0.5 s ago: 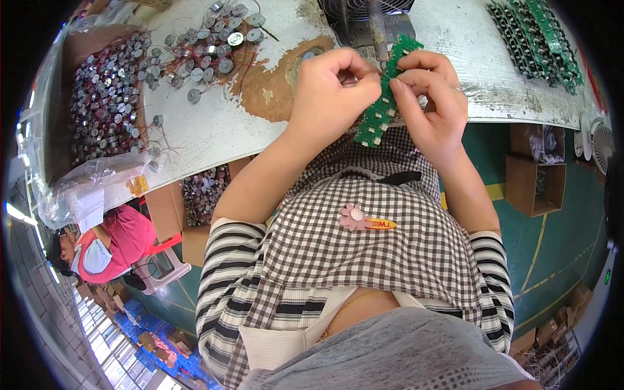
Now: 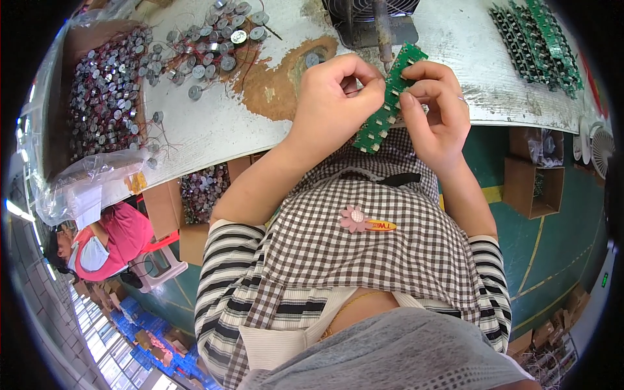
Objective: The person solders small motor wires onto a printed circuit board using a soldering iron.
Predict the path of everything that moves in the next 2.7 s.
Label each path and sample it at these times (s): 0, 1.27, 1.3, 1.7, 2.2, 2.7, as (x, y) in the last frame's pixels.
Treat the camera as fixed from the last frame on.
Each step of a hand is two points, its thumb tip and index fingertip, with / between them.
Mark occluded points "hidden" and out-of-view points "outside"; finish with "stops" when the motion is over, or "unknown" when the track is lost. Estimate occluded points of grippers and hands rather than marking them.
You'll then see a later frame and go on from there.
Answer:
long green circuit board strip: (391, 98) (388, 105) (390, 105) (392, 109) (401, 101) (377, 110)
left hand: (379, 88)/(375, 86) outside outside outside (212, 18)/(214, 8) (301, 97)/(303, 92)
right hand: (401, 93)/(409, 91) (419, 75)/(421, 76) (420, 75)/(421, 76) (420, 78)/(421, 79) (425, 69)/(423, 68) (409, 86)/(412, 84)

